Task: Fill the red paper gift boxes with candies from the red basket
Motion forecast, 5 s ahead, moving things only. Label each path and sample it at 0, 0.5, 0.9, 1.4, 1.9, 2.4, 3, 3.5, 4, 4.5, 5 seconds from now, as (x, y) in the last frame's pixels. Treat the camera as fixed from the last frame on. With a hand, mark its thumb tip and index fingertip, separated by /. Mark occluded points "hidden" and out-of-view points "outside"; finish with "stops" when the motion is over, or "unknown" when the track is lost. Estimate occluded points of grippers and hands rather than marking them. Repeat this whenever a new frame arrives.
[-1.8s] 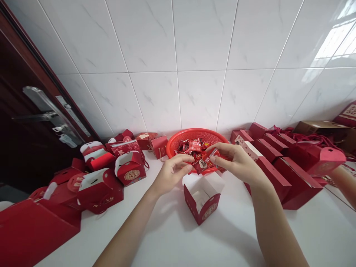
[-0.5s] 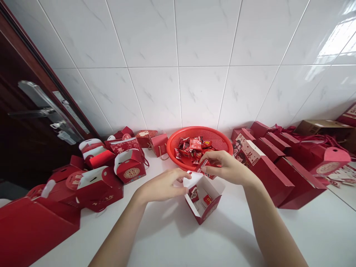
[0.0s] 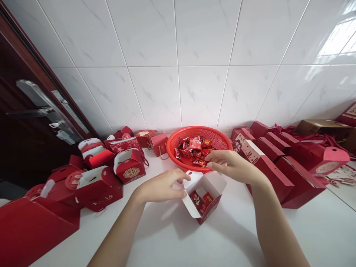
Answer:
small red gift box: (202, 200) (200, 207) (194, 202) (194, 204) (196, 205) (196, 206) (196, 208) (198, 205) (197, 200) (263, 175) (297, 168)
left hand: (186, 194)/(191, 182) (185, 213)/(183, 205) (180, 206)/(183, 196) (188, 216)/(191, 204) (190, 205)/(196, 191) (187, 200)/(190, 180) (196, 194)/(188, 199) (200, 210)/(194, 202) (194, 207)/(193, 204) (186, 187)/(190, 172) (181, 187)/(185, 173)
right hand: (207, 163)/(206, 167) (215, 182)/(227, 177) (214, 184)/(218, 180) (208, 181)/(207, 180) (210, 187)/(205, 177) (209, 196)/(202, 183) (202, 196)/(199, 184) (199, 199)/(197, 185) (194, 207)/(195, 187) (268, 175)/(268, 156) unknown

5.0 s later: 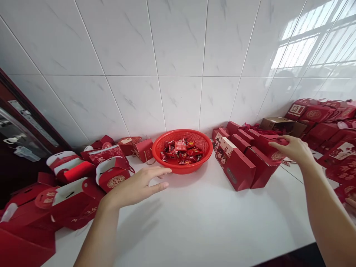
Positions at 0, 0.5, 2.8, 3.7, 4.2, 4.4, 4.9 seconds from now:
small red gift box: (256, 154) (271, 150) stops
red gift box with rope handles and gold emblem: (113, 174) (113, 174) (187, 201) (188, 193) stops
left hand: (168, 183)/(171, 172) (161, 181)/(163, 172) unknown

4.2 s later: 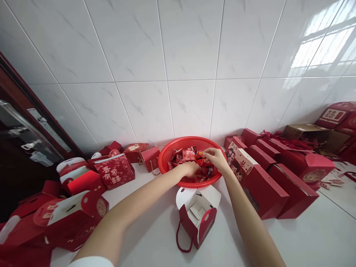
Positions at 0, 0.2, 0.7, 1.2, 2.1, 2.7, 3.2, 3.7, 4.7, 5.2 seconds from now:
handful of red and yellow candy packets: (201, 155) (201, 155) (199, 154) (200, 155) (198, 158) (205, 153) (212, 149) (216, 148) (215, 148) (202, 147)
left hand: (196, 179)/(198, 179) (194, 172)/(198, 171) (200, 155)/(202, 150) (202, 159)/(201, 153) (197, 147)/(197, 150) (203, 150)/(202, 146) (203, 156)/(205, 158) (199, 163)/(201, 162) (201, 155)/(202, 154) unknown
right hand: (202, 154)/(203, 155) (202, 154)/(203, 155) (199, 157)/(198, 152) (199, 157)/(203, 154) (198, 161)/(200, 160) (204, 150)/(208, 150) (216, 144)/(214, 145) (218, 144)/(218, 145) (217, 144)/(216, 144) (210, 146)/(210, 145)

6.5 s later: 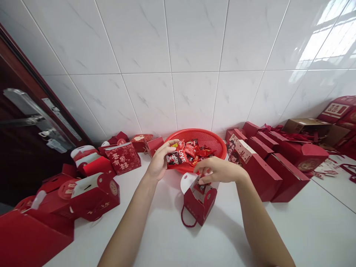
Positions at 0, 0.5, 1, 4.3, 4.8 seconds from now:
red gift box with rope handles and gold emblem: (200, 200) (200, 200) (200, 200) (197, 207) (199, 211)
handful of red and yellow candy packets: (179, 155) (194, 154) (200, 154) (193, 202) (196, 208)
left hand: (178, 149)/(178, 141) (197, 157)/(193, 146) (198, 161)/(197, 148) (186, 202)/(182, 193) (188, 203)/(193, 186)
right hand: (199, 181)/(195, 175) (195, 163)/(193, 147) (203, 161)/(199, 145) (191, 198)/(204, 201) (199, 199)/(206, 201)

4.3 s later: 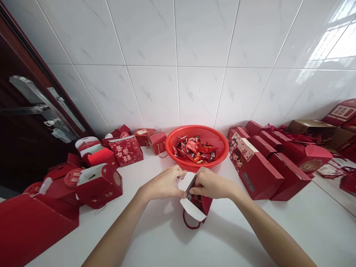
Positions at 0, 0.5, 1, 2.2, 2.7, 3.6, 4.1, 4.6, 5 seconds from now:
red gift box with rope handles and gold emblem: (197, 200) (200, 204) (203, 203) (202, 202) (201, 202) (206, 202) (201, 194) (198, 196) (197, 195)
handful of red and yellow candy packets: (195, 196) (197, 201) (203, 194) hidden hidden hidden hidden hidden hidden
left hand: (188, 196)/(184, 187) (190, 196)/(195, 181) (199, 198)/(204, 185) (201, 199)/(197, 191) (201, 199)/(212, 184) (210, 201)/(209, 181) (199, 201)/(207, 189) (195, 190)/(201, 177) (179, 193)/(185, 176)
right hand: (192, 191)/(205, 195) (200, 194)/(208, 195) (211, 195)/(216, 197) (199, 209)/(196, 203) (209, 209)/(224, 219) (211, 185)/(211, 178) (213, 181)/(208, 180) (210, 190)/(210, 190) (209, 191)/(206, 186)

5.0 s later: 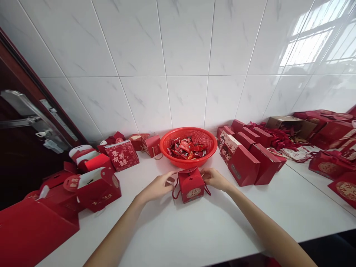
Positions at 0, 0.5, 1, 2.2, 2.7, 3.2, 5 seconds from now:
red gift box with rope handles and gold emblem: (191, 185) (195, 187) (201, 179) (295, 136) (277, 142) hidden (271, 141)
red gift box with white-lined flaps: (36, 231) (36, 231) (36, 231) (36, 231) (36, 231) (36, 231) (41, 217)
left hand: (175, 187)/(180, 173) (180, 184)/(179, 184) (193, 163)/(196, 154) (161, 163)/(165, 163) (155, 167)/(156, 165) (156, 167)/(158, 167) (95, 196)/(94, 182)
right hand: (202, 183)/(199, 178) (207, 166)/(204, 160) (201, 164)/(206, 165) (301, 110)/(299, 112) (276, 123)/(276, 126) unknown

